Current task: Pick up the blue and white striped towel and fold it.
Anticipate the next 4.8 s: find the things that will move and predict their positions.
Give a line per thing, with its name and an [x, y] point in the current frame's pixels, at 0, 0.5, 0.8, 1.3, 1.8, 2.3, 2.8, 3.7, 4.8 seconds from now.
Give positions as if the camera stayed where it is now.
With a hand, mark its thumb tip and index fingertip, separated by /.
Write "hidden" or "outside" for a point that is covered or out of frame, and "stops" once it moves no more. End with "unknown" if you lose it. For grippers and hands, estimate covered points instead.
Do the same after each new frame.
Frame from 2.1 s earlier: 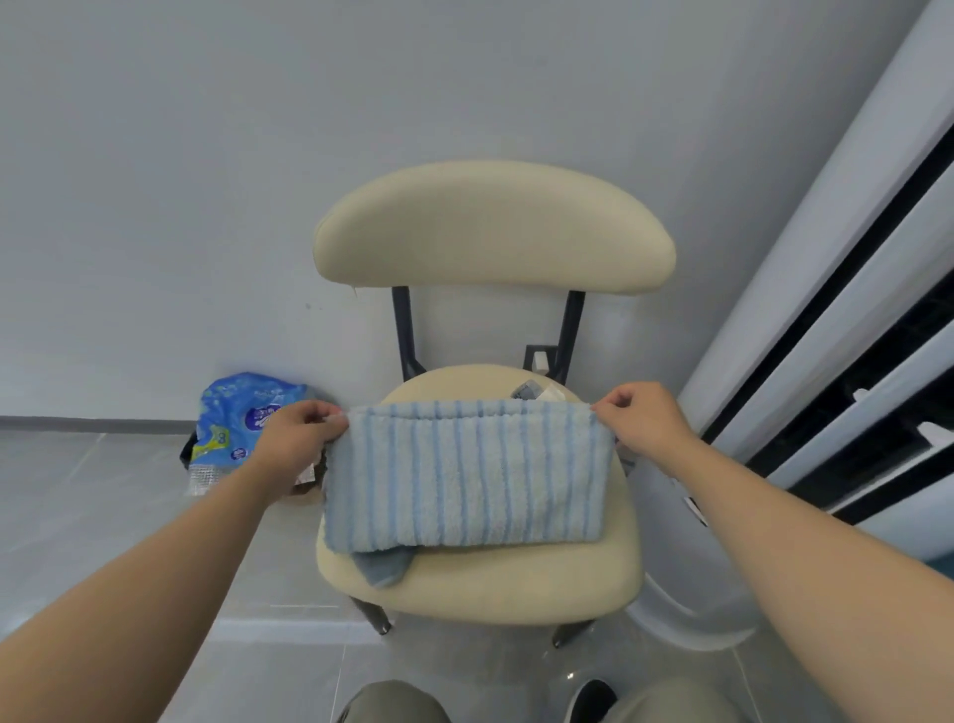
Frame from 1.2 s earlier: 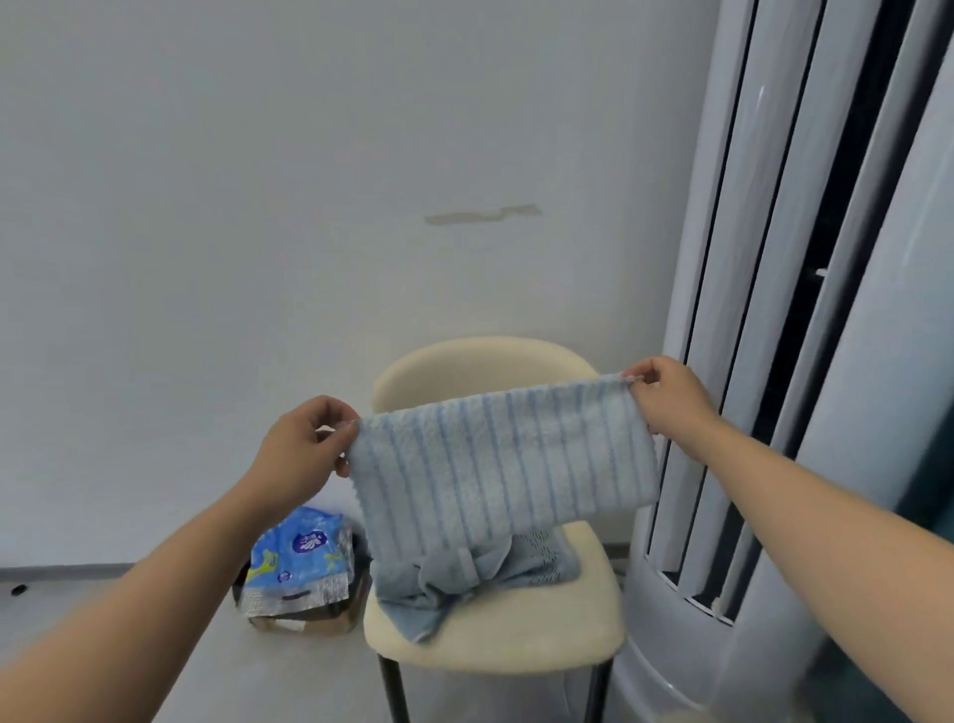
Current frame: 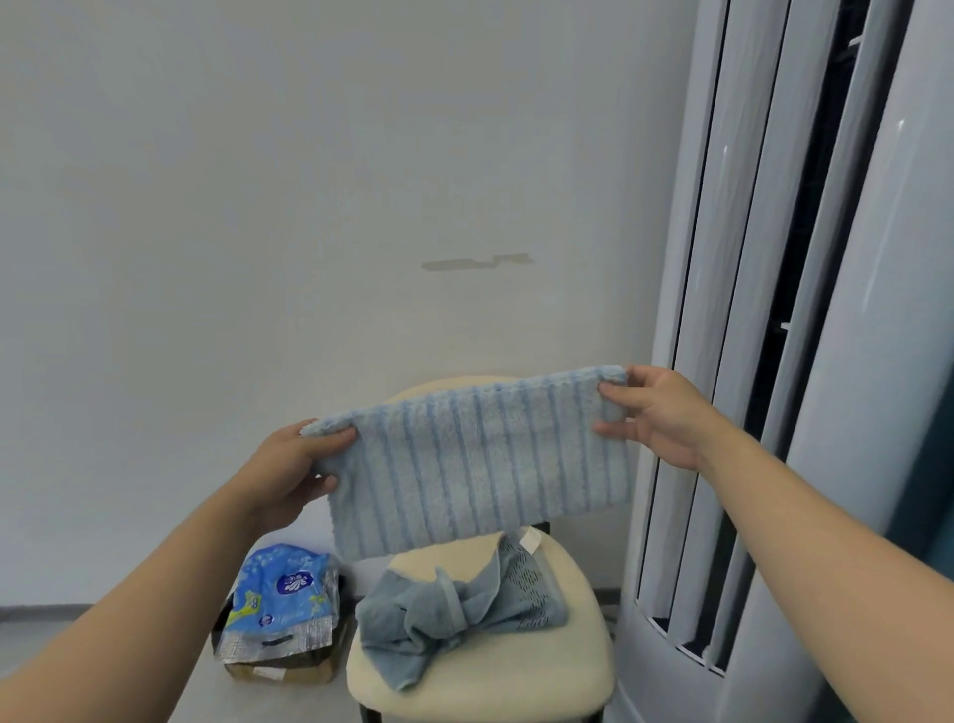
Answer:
blue and white striped towel: [480, 461] [500, 455] [493, 447] [497, 513] [493, 541] [475, 538] [452, 510] [419, 514] [452, 566]
left hand: [355, 436]/[352, 435] [379, 414]/[380, 427] [352, 395]/[354, 421] [403, 429]/[401, 451] [464, 456]/[467, 472] [493, 453]/[483, 460] [435, 461]/[443, 459] [413, 441]/[415, 448] [413, 461]/[423, 488]
right hand: [596, 390]/[591, 388] [626, 363]/[621, 372] [628, 366]/[622, 374] [582, 409]/[583, 432] [496, 457]/[509, 484] [513, 452]/[485, 463] [515, 504]/[503, 484] [449, 554]/[488, 546] [505, 525]/[463, 556]

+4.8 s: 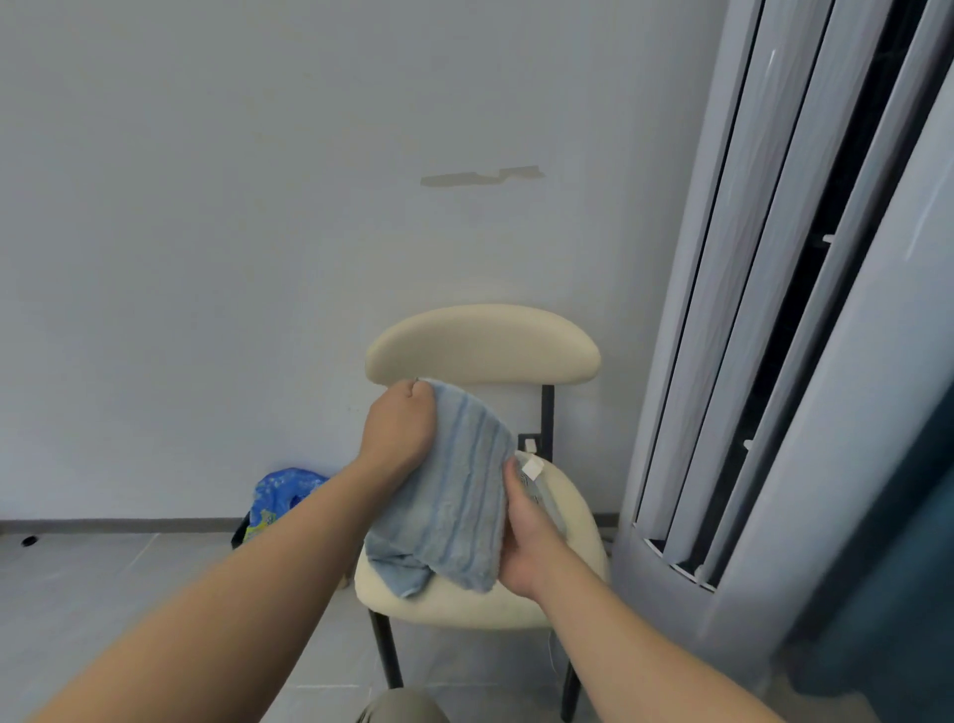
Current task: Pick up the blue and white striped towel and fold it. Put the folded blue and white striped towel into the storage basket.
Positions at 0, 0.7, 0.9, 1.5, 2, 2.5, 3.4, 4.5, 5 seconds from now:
blue and white striped towel: [450, 489] [457, 499] [437, 479] [129, 273] outside outside outside outside outside
left hand: [409, 385]/[420, 412] [419, 475]/[423, 488] [385, 454]/[389, 477] [20, 215]/[28, 250] outside outside outside outside outside
right hand: [505, 450]/[462, 480] [492, 446]/[491, 466] [467, 433]/[470, 460] [216, 236]/[217, 279] outside outside outside outside outside

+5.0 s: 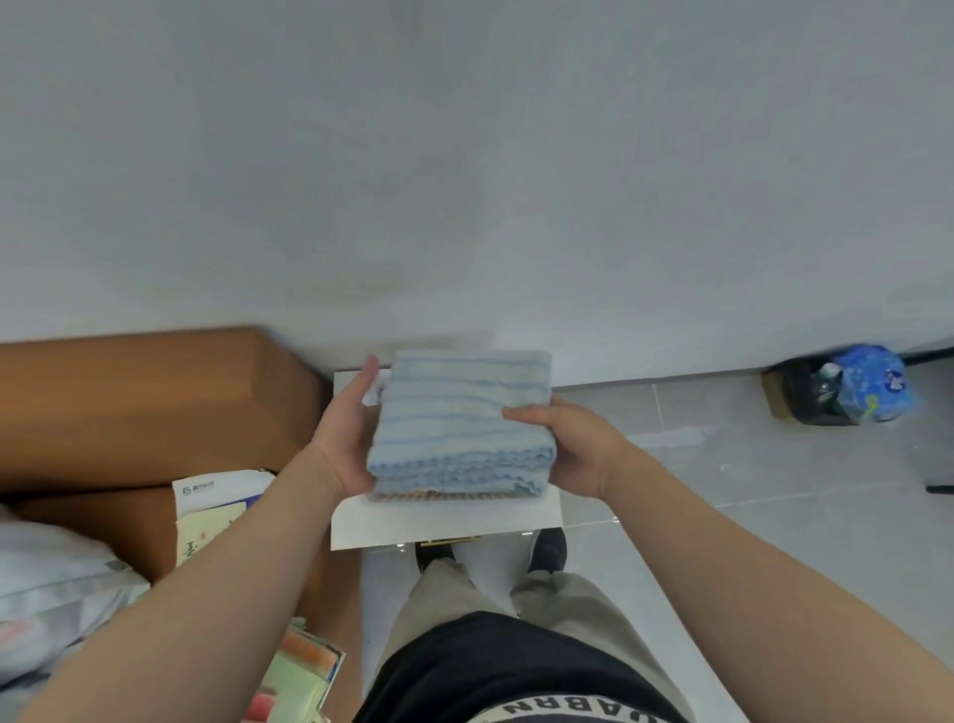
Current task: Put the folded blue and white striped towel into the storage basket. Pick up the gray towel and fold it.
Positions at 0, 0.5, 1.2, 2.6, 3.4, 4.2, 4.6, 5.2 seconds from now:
blue and white striped towel: [462, 420] [471, 423] [391, 432] [387, 424] [404, 404] [916, 482] hidden hidden
left hand: [390, 364]/[441, 401] [416, 448]/[434, 400] [405, 470]/[388, 472] [409, 478]/[411, 421] [409, 443]/[422, 438] outside outside outside
right hand: [501, 421]/[495, 401] [541, 415]/[517, 382] [408, 400]/[425, 381] [408, 412]/[393, 392] [510, 432]/[482, 408] outside outside outside

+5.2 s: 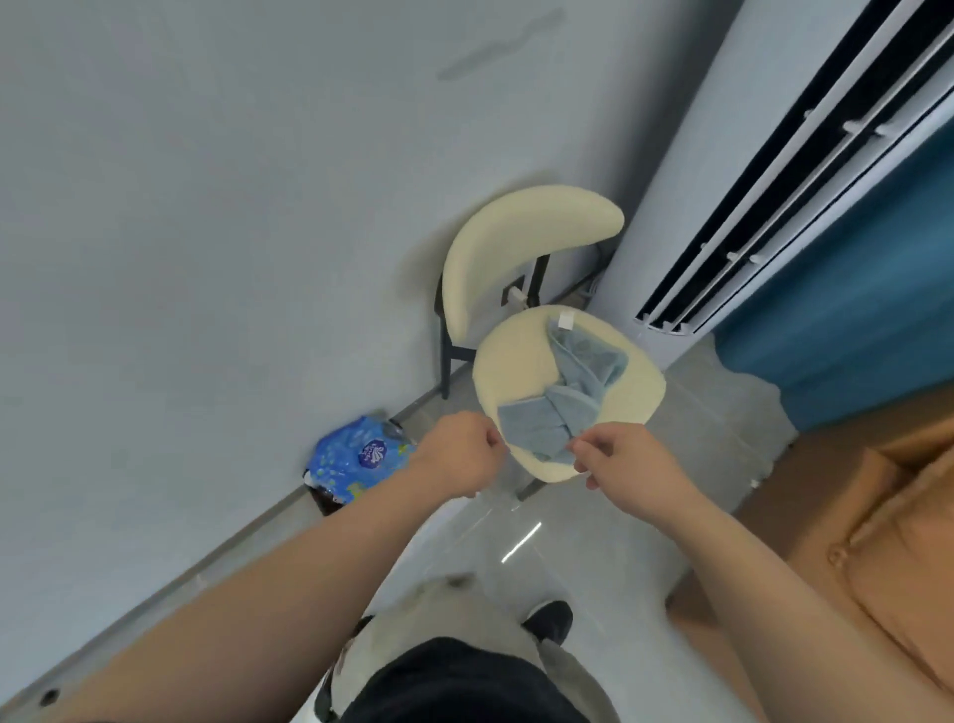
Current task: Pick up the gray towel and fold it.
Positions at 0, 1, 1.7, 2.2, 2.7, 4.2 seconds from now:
gray towel: [566, 394] [566, 394] [561, 383] [624, 394] [654, 377] [672, 348]
left hand: [496, 444]/[490, 461] [630, 376]/[629, 380] [592, 416]/[587, 400] [648, 377]/[654, 371] [734, 330]/[725, 329] [727, 332]/[713, 346]
right hand: [578, 445]/[576, 465] [701, 348]/[681, 357] [657, 395]/[641, 392] [704, 378]/[689, 373] [714, 345]/[698, 317] [772, 243]/[771, 250]

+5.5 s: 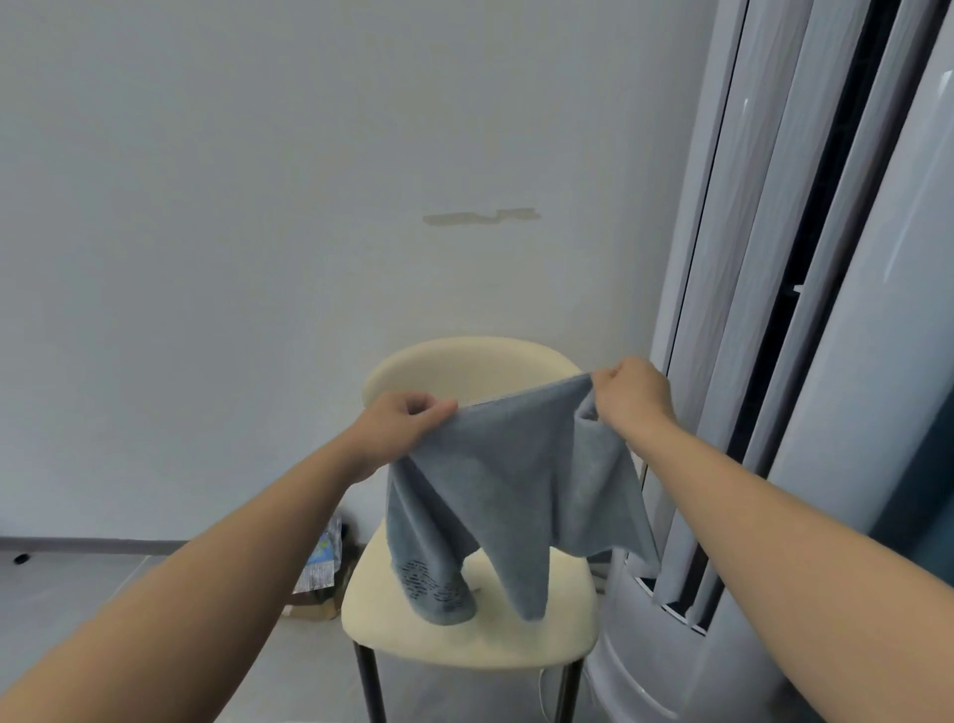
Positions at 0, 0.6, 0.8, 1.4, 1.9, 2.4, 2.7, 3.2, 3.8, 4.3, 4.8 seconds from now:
gray towel: [510, 484] [464, 564] [498, 514] [514, 473] [503, 513] [511, 539] [503, 557] [489, 561] [455, 529] [415, 466] [424, 451]
left hand: [456, 405]/[440, 428] [479, 399]/[474, 392] [449, 446]/[442, 442] [393, 434]/[398, 438] [419, 380]/[424, 395] [468, 429]/[468, 418] [481, 440]/[476, 433] [488, 444]/[467, 432] [472, 384]/[487, 382] [342, 310]/[355, 307] [258, 337]/[267, 334]
right hand: [609, 373]/[608, 395] [484, 435]/[474, 436] [542, 371]/[544, 396] [641, 366]/[638, 381] [593, 424]/[626, 418] [511, 424]/[516, 421] [493, 433]/[501, 434] [507, 470]/[480, 441] [478, 436]/[482, 440] [496, 530]/[512, 536] [509, 346]/[518, 358]

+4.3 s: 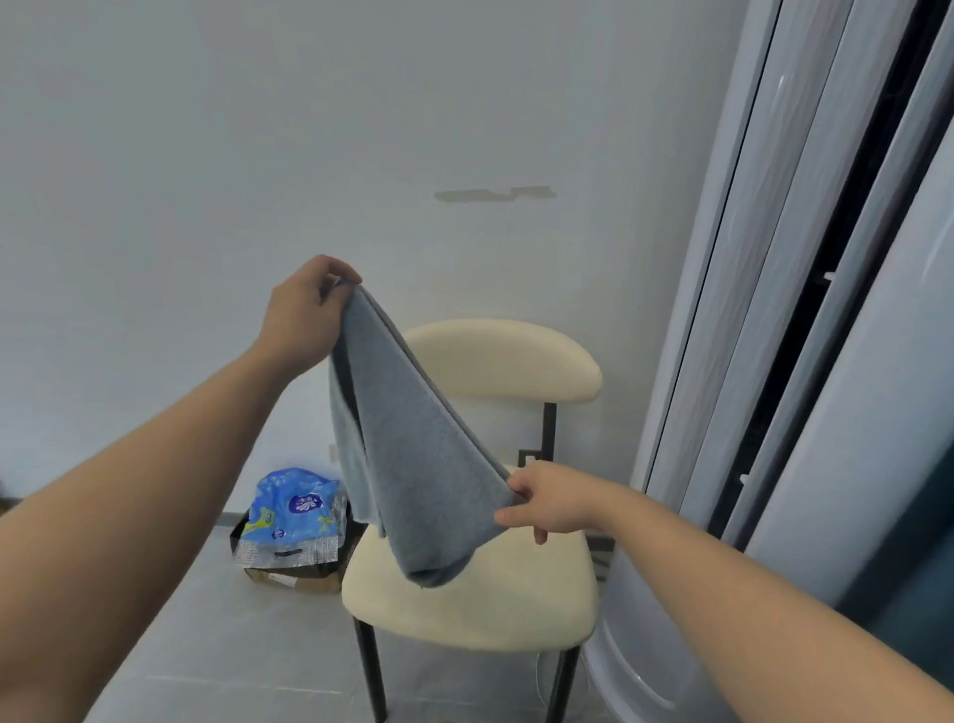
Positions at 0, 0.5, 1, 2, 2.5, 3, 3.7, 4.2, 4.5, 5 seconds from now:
gray towel: [414, 447] [424, 433] [421, 456] [448, 453] [460, 444] [477, 483] [505, 494] [503, 491] [463, 479] [480, 479]
left hand: [344, 286]/[358, 283] [260, 311]/[268, 308] [266, 322]/[271, 316] [301, 355]/[314, 346] [316, 364]/[324, 359] [352, 369]/[347, 373] [489, 351]/[485, 338] [484, 387]/[491, 340] [452, 349]/[468, 320] [414, 353]/[431, 341]
right hand: [495, 515]/[512, 522] [514, 328]/[523, 340] [507, 339]/[533, 357] [567, 333]/[590, 334] [587, 331]/[612, 332] [598, 361]/[594, 351] [493, 358]/[508, 364] [506, 390]/[529, 388] [520, 442]/[568, 430] [517, 387]/[575, 397]

